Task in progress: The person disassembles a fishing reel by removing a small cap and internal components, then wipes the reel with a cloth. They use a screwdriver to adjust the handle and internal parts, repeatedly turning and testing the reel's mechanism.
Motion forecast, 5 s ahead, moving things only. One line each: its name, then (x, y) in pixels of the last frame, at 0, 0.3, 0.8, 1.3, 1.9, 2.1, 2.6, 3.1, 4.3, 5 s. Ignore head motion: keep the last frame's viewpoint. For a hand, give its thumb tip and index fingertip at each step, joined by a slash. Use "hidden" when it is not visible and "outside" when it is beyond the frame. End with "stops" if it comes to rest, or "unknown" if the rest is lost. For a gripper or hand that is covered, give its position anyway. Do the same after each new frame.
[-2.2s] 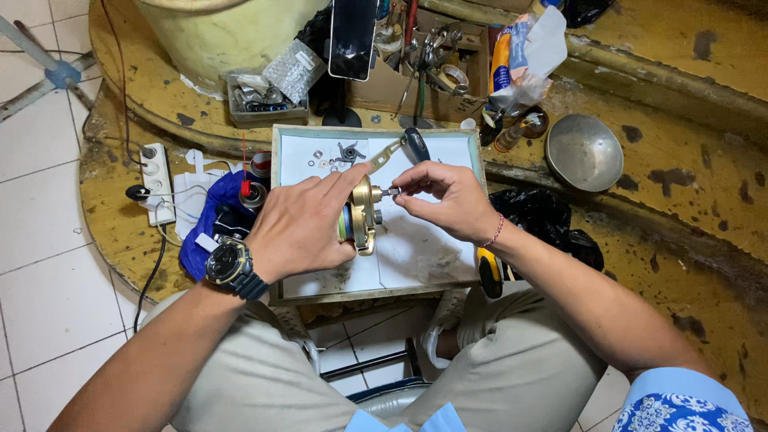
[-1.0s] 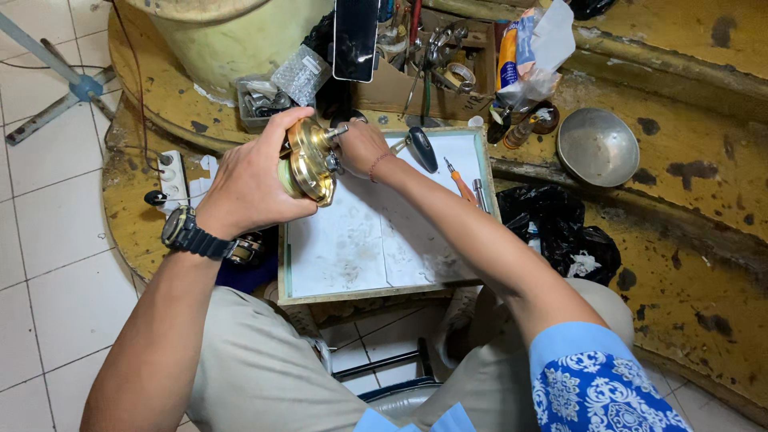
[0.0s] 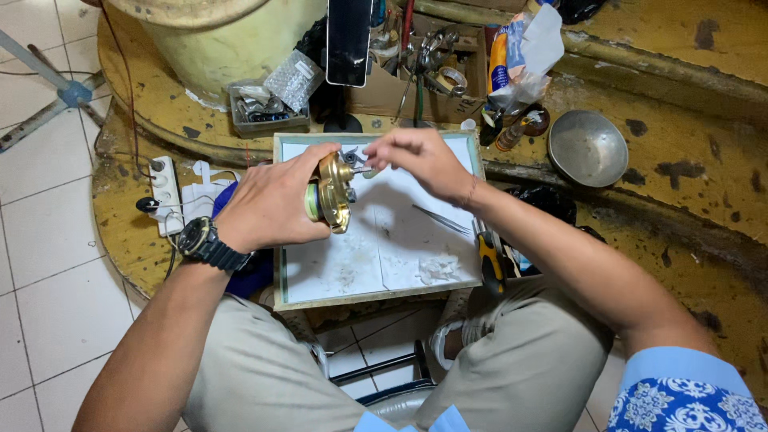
gold fishing reel: (330, 193) (343, 201) (341, 200) (339, 202) (345, 200) (349, 201) (354, 209) (356, 207) (379, 242) (380, 241)
left hand: (318, 227)/(336, 147) (331, 231)/(353, 153) (330, 232)/(351, 152) (328, 233)/(349, 155) (336, 231)/(349, 152) (340, 236)/(352, 161) (344, 239)/(357, 166) (342, 232)/(355, 162) (371, 272)/(380, 216) (375, 269)/(380, 207)
right hand: (374, 152)/(363, 153) (370, 191)/(368, 169) (368, 183)/(366, 171) (369, 185)/(366, 173) (375, 180)/(370, 165) (377, 185)/(371, 168) (381, 190)/(376, 176) (385, 185)/(382, 171) (317, 143)/(327, 138) (316, 149)/(326, 144)

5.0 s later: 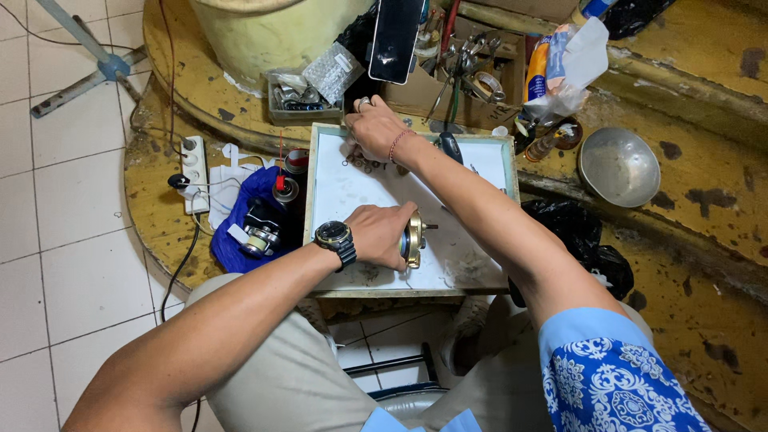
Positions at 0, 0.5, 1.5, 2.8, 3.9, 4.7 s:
gold fishing reel: (410, 240) (410, 236) (406, 207) (380, 188) (394, 179) (400, 190)
crumpled white cloth: (466, 269) (466, 269) (466, 269) (455, 165) (448, 187) (458, 195)
left hand: (404, 267)/(413, 206) (403, 266)/(411, 206) (400, 238)/(409, 164) (360, 141)/(367, 167) (371, 140)/(399, 172) (404, 176)/(390, 169)
right hand: (351, 142)/(360, 139) (349, 144)/(356, 148) (440, 189)/(432, 186) (474, 173)/(466, 174) (453, 180)/(451, 158) (457, 183)/(451, 169)

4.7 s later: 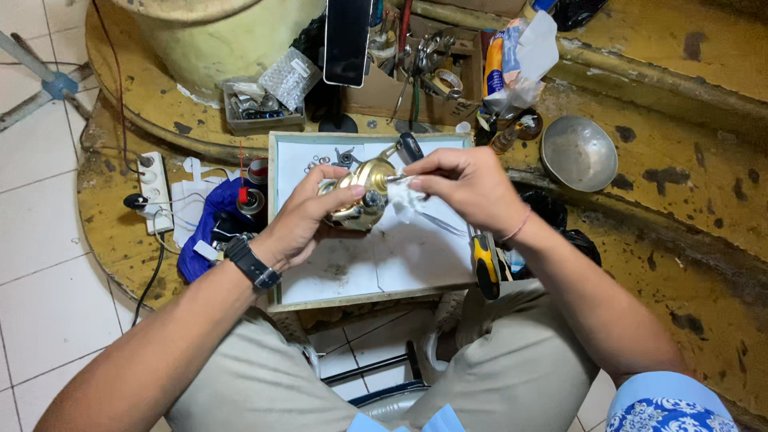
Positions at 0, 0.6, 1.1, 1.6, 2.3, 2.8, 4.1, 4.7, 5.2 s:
gold fishing reel: (358, 196) (363, 200) (364, 212) (363, 205) (353, 191) (349, 190) (358, 196) (351, 187) (350, 183)
crumpled white cloth: (406, 199) (441, 262) stops
orange-handled screwdriver: hidden (450, 190) (456, 179) (455, 163) (445, 151) (399, 196) (401, 199) (397, 191) (398, 187)
left hand: (358, 182)/(347, 174) (352, 197)/(365, 179) (356, 232)/(362, 183) (356, 213)/(363, 175) (363, 209)/(355, 167) (366, 213)/(350, 165) (372, 218)/(366, 173) (366, 209)/(356, 163) (365, 208)/(355, 160)
right hand: (411, 185)/(404, 172) (450, 180)/(454, 175) (449, 181)/(454, 172) (456, 169)/(453, 164) (447, 153)/(441, 146) (397, 200)/(393, 189) (397, 201)/(401, 215) (389, 188)/(405, 197) (389, 187)/(401, 194)

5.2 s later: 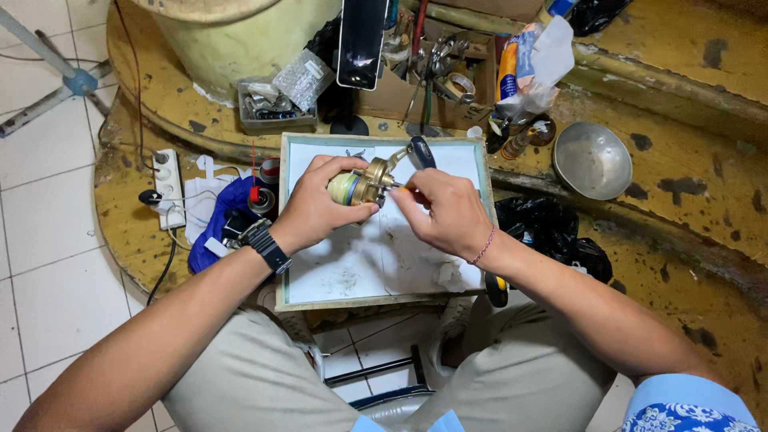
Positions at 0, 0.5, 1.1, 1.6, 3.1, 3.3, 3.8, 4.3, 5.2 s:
gold fishing reel: (360, 186) (360, 188) (363, 209) (372, 207) (365, 195) (364, 198) (362, 200) (358, 197) (355, 197)
orange-handled screwdriver: (408, 191) (406, 191) (422, 213) (434, 209) (413, 196) (413, 201) (412, 203) (408, 200) (403, 201)
left hand: (375, 211)/(366, 163) (374, 211)/(366, 164) (388, 235)/(347, 173) (399, 233)/(362, 176) (390, 218)/(353, 165) (388, 221)/(351, 169) (389, 226)/(353, 170) (384, 221)/(348, 167) (380, 219)/(344, 163)
right hand: (399, 191)/(411, 198) (404, 190)/(410, 198) (416, 211)/(422, 217) (431, 211)/(434, 212) (413, 206)/(409, 198) (420, 207)/(409, 206) (416, 210)/(407, 198) (410, 206)/(398, 196) (411, 204)/(398, 195)

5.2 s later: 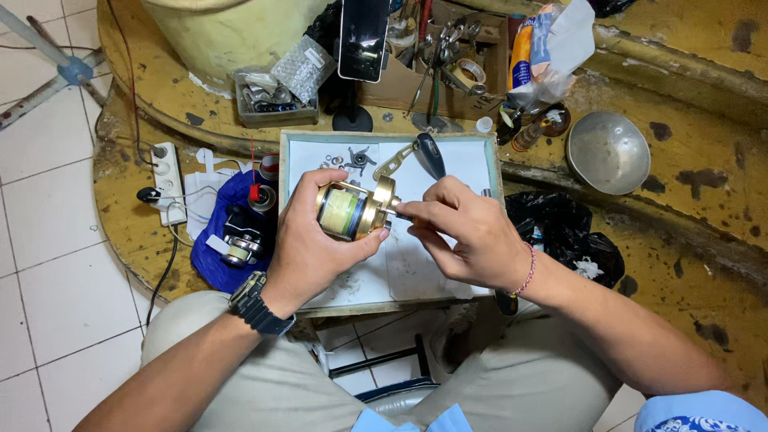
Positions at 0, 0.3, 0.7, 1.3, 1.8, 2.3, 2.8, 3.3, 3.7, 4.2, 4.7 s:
gold fishing reel: (355, 210) (355, 211) (363, 216) (356, 209) (299, 163) (314, 161) (316, 160) (371, 206) (368, 212) (376, 220) (379, 226)
orange-handled screwdriver: (408, 216) (408, 217) (421, 233) (425, 223) (407, 220) (345, 212) (355, 214) (425, 183) (433, 202) (440, 214) (441, 218)
left hand: (383, 235)/(343, 173) (384, 237)/(344, 176) (383, 243)/(354, 178) (379, 233)/(345, 170) (327, 174)/(275, 134) (333, 160)/(297, 135) (320, 151)/(294, 139) (354, 183)/(359, 167) (325, 171)/(357, 171) (373, 242)/(368, 183) (371, 228)/(378, 186)
right hand: (417, 219)/(402, 210) (413, 221)/(400, 210) (417, 229)/(391, 217) (426, 224)/(394, 212) (405, 227)/(383, 204) (353, 230)/(340, 208) (361, 226)/(349, 204) (405, 184)/(404, 196) (412, 199)/(410, 212) (414, 213)/(416, 227) (415, 221)/(420, 235)

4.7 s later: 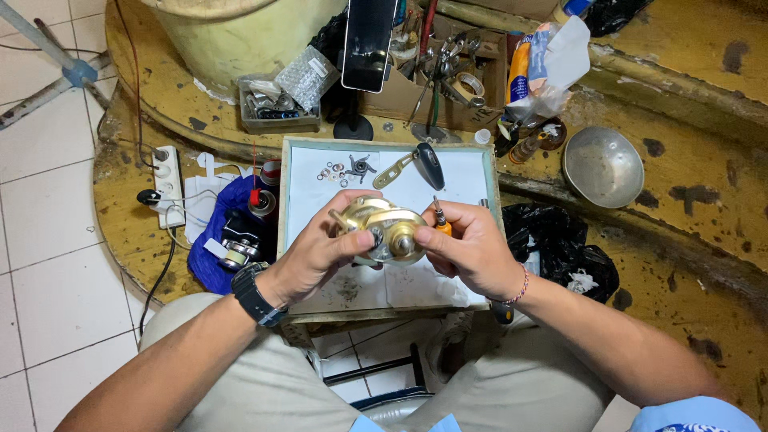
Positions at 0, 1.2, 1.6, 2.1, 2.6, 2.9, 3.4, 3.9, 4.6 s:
gold fishing reel: (382, 232) (369, 214) (363, 207) (360, 207) (359, 209) (366, 216) stops
orange-handled screwdriver: (442, 226) (431, 204) (430, 204) (428, 235) (418, 231) (415, 232) (417, 231) (418, 226) (418, 220)
left hand: (374, 233)/(380, 193) (378, 244)/(349, 177) (384, 239)/(339, 156) (387, 241)/(334, 160) (392, 243)/(334, 165) (398, 248)/(351, 192) (395, 244)/(381, 195) (393, 244)/(377, 192) (393, 241)/(376, 191)
right hand: (416, 229)/(421, 242) (422, 201)/(407, 213) (435, 210)/(413, 178) (417, 235)/(407, 224) (421, 232)/(406, 227) (414, 232)/(405, 237) (416, 231)/(408, 236) (412, 229)/(408, 226) (420, 218)/(428, 237)

